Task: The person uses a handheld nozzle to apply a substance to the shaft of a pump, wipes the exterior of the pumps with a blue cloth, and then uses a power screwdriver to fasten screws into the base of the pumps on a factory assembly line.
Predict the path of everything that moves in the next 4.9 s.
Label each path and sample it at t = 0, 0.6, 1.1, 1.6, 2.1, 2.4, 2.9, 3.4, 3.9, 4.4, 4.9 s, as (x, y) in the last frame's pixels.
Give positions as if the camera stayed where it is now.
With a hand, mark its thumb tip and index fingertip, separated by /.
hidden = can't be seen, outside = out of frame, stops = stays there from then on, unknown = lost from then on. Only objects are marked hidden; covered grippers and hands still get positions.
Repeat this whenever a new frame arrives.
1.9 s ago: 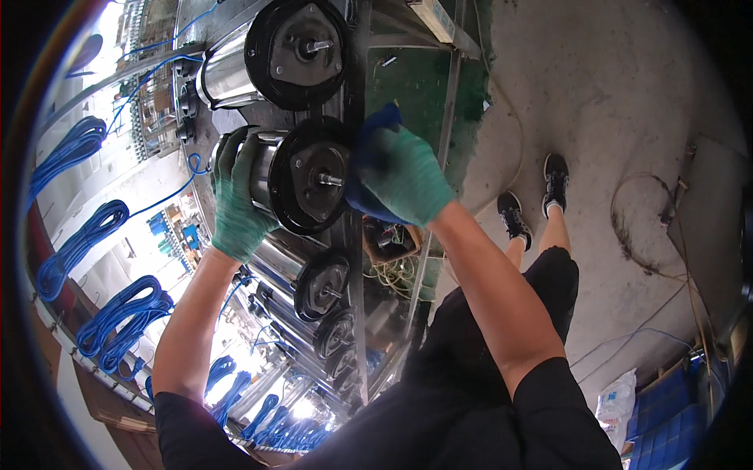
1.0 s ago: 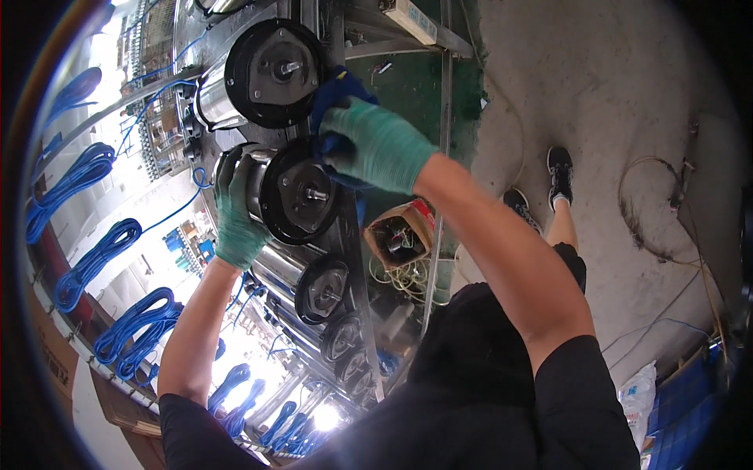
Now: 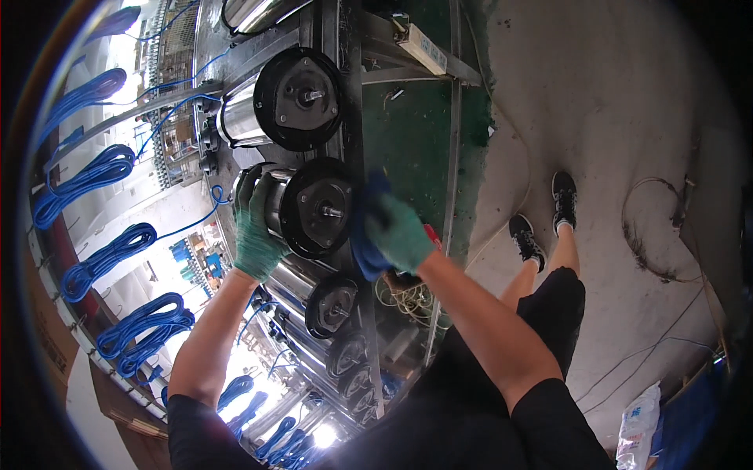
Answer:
blue cloth: (369, 229) (397, 205) (395, 162) (417, 170) (406, 187) (382, 178) (381, 191) (406, 220) (481, 218) (174, 126) (244, 251)
left hand: (301, 217)/(268, 172) (295, 221)/(265, 175) (294, 218)/(267, 174) (294, 214)/(267, 172) (294, 221)/(266, 179) (293, 221)/(270, 180) (288, 223)/(262, 177) (304, 225)/(267, 172) (312, 231)/(278, 166) (300, 270)/(245, 225) (370, 358)/(360, 334)
right hand: (365, 219)/(365, 204) (381, 176)/(387, 161) (359, 127)/(364, 107) (374, 130)/(384, 118) (386, 173)/(393, 154) (364, 202)/(368, 181) (363, 178)/(372, 161) (394, 212)/(398, 196) (457, 218)/(460, 195) (116, 295)/(81, 241) (442, 315)/(424, 272)

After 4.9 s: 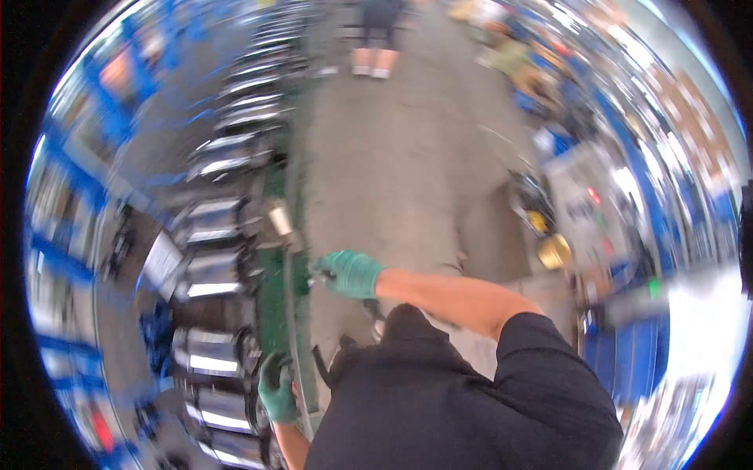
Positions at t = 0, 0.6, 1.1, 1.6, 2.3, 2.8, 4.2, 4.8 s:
pneumatic power screwdriver: hidden (554, 193) (554, 193) (551, 183) (564, 174) (547, 194) (533, 242) (548, 241)
short metal socket bit: hidden (548, 173) (548, 173) (544, 157) (580, 170) (555, 162) hidden hidden
long screwdriver bit: hidden hidden hidden (552, 223) (552, 223) (552, 223) (555, 225) (568, 211)
left hand: (290, 366)/(279, 350) (321, 332)/(321, 326) (342, 348)/(346, 342) (545, 191)/(549, 187) (556, 185)/(555, 176) (545, 180)/(537, 184) (547, 221)/(547, 221) (565, 213)/(561, 216)
right hand: (332, 278)/(322, 267) (530, 320)/(530, 314) (532, 275)/(530, 270) (531, 274)/(529, 272) (533, 237)/(537, 235) (531, 207)/(535, 198) (525, 246)/(525, 248) (537, 242)/(539, 245)

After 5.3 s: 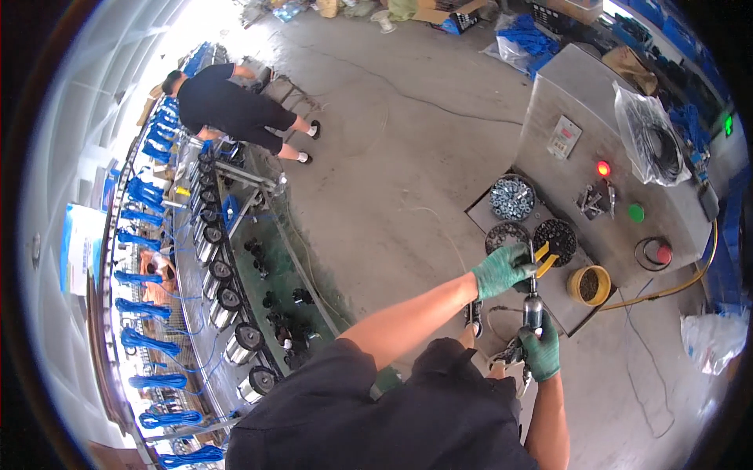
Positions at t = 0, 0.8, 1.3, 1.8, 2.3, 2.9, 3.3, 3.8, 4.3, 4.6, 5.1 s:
pneumatic power screwdriver: (533, 317) (549, 336) (548, 338) (547, 337) (548, 335) (546, 335) (545, 329) (517, 354) (465, 465) outside outside
long screwdriver bit: (532, 266) (566, 289) (564, 289) (564, 289) (564, 286) (563, 288) (559, 282) (484, 313) outside outside outside
handful of black screws: (555, 241) (555, 241) (561, 238) (555, 238) (560, 242) (560, 244) (563, 225) (424, 330) outside outside outside
left hand: (537, 273)/(538, 264) (544, 238)/(554, 231) (546, 250)/(554, 238) (547, 265)/(551, 243) (549, 271)/(558, 253) (555, 266)/(563, 253) (567, 207)/(562, 230) (415, 313)/(420, 327) outside outside outside
right hand: (523, 334)/(529, 311) (539, 348)/(549, 327) (535, 348)/(542, 332) (537, 345)/(544, 329) (539, 342)/(546, 325) (537, 341)/(543, 329) (533, 336)/(541, 322) (517, 372)/(507, 346) outside/(457, 463) outside outside

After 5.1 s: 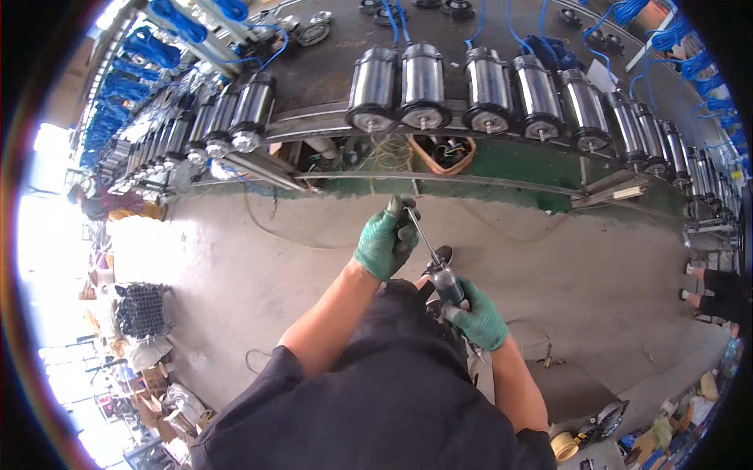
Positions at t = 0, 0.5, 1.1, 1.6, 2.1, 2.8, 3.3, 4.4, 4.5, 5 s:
pneumatic power screwdriver: (448, 287) (361, 302) (325, 261) (352, 229) (374, 185) (371, 178) (372, 177) (411, 222) (418, 232) (437, 241)
long screwdriver bit: (421, 234) (335, 249) (317, 210) (344, 180) (374, 147) (373, 142) (374, 140) (403, 174) (407, 181) (414, 190)
handful of black screws: (404, 219) (327, 234) (318, 197) (343, 170) (376, 139) (376, 135) (376, 134) (380, 171) (382, 173) (397, 171)
left hand: (394, 198)/(411, 205) (312, 212)/(334, 221) (312, 180)/(326, 189) (341, 153)/(349, 163) (384, 132)/(386, 134) (384, 126)/(386, 131) (385, 125)/(387, 132) (382, 156)/(393, 161) (384, 155)/(396, 160) (402, 159)/(408, 166)
right hand: (445, 310)/(443, 282) (352, 316)/(362, 295) (314, 268)/(330, 262) (345, 230)/(356, 225) (373, 181)/(387, 176) (371, 172)/(384, 169) (367, 167)/(383, 166) (397, 238)/(422, 206) (404, 249)/(429, 215) (429, 260)/(446, 221)

